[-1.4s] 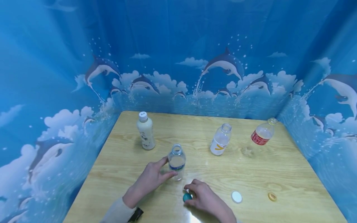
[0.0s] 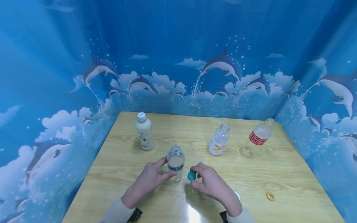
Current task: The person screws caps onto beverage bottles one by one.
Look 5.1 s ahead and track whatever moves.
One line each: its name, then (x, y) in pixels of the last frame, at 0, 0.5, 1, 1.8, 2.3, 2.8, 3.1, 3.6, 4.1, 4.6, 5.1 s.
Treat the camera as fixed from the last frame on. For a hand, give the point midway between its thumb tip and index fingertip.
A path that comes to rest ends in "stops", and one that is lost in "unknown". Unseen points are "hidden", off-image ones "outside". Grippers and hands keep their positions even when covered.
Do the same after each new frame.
teal bottle cap: (192, 176) (194, 156) (193, 149) (180, 145) (177, 147) (178, 148) stops
left hand: (174, 165) (174, 166) (173, 166) (174, 166) (177, 163) (180, 159) stops
right hand: (190, 178) (193, 158) (192, 150) (178, 147) (176, 149) (176, 150) (177, 149) (177, 145) (178, 145) (177, 148) (178, 148)

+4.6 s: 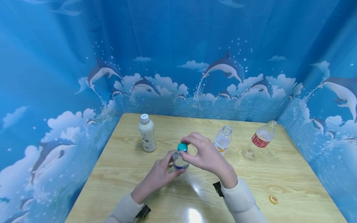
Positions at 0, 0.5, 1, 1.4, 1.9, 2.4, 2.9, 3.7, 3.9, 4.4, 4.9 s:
clear water bottle with blue label: (181, 162) (181, 163) (181, 162) (181, 162) (181, 162) (181, 162) (181, 161) (182, 151) (183, 148) (184, 140) (183, 134)
teal bottle cap: (182, 147) (183, 147) (182, 148) (182, 147) (182, 147) (182, 148) (182, 146) (184, 137) (184, 133) (185, 127) (185, 121)
left hand: (183, 160) (183, 160) (183, 160) (183, 160) (183, 160) (182, 160) (182, 159) (184, 150) (185, 146) (185, 139) (184, 133)
right hand: (180, 149) (180, 149) (180, 148) (180, 150) (179, 148) (179, 150) (179, 148) (182, 137) (182, 134) (184, 126) (184, 120)

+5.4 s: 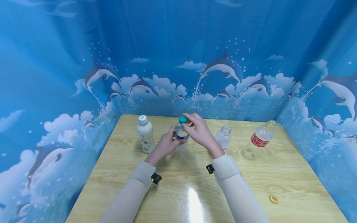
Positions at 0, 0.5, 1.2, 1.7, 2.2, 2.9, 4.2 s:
clear bottle with white and orange label: (223, 140) (223, 140) (223, 140) (223, 140) (223, 140) (224, 142) (221, 150)
left hand: (183, 132) (178, 136) (189, 158) (204, 155) (211, 147) (218, 142) (216, 148)
right hand: (182, 119) (182, 120) (200, 121) (217, 121) (227, 125) (225, 131) (222, 139)

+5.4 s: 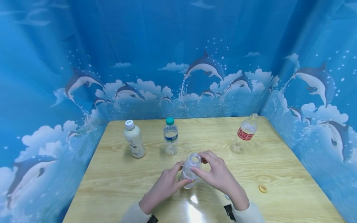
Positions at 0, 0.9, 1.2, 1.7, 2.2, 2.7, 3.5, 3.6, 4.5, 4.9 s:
white bottle cap: (227, 196) (227, 196) (227, 196) (227, 196) (229, 193) (229, 194) (225, 182) (224, 178) (207, 158) (195, 159)
right hand: (193, 163) (203, 170) (209, 175) (218, 184) (221, 194) (224, 198) (223, 183) (222, 179) (206, 159) (193, 161)

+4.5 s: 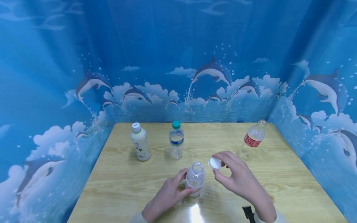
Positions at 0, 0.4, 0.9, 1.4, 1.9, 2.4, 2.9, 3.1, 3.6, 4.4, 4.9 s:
clear bottle with white and orange label: (195, 180) (195, 180) (195, 180) (195, 180) (195, 179) (195, 179) (195, 179) (195, 179) (195, 179) (196, 178) (200, 172)
white bottle cap: (215, 163) (203, 164) (199, 166) (199, 166) (199, 166) (199, 165) (199, 165) (198, 166) (199, 166) (200, 164) (204, 158)
right hand: (213, 165) (200, 166) (196, 168) (195, 169) (196, 165) (194, 168) (194, 165) (197, 168) (196, 168) (197, 167) (202, 160)

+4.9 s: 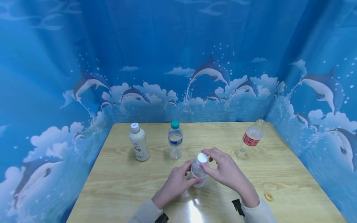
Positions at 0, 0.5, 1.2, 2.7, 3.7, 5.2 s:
clear bottle with white and orange label: (199, 172) (204, 159) (207, 147) stops
white bottle cap: (202, 157) (208, 144) (210, 133) stops
left hand: (201, 169) (205, 156) (206, 145) (208, 159) (237, 150) (247, 141)
right hand: (201, 159) (207, 146) (209, 134) (227, 127) (260, 127) (257, 129)

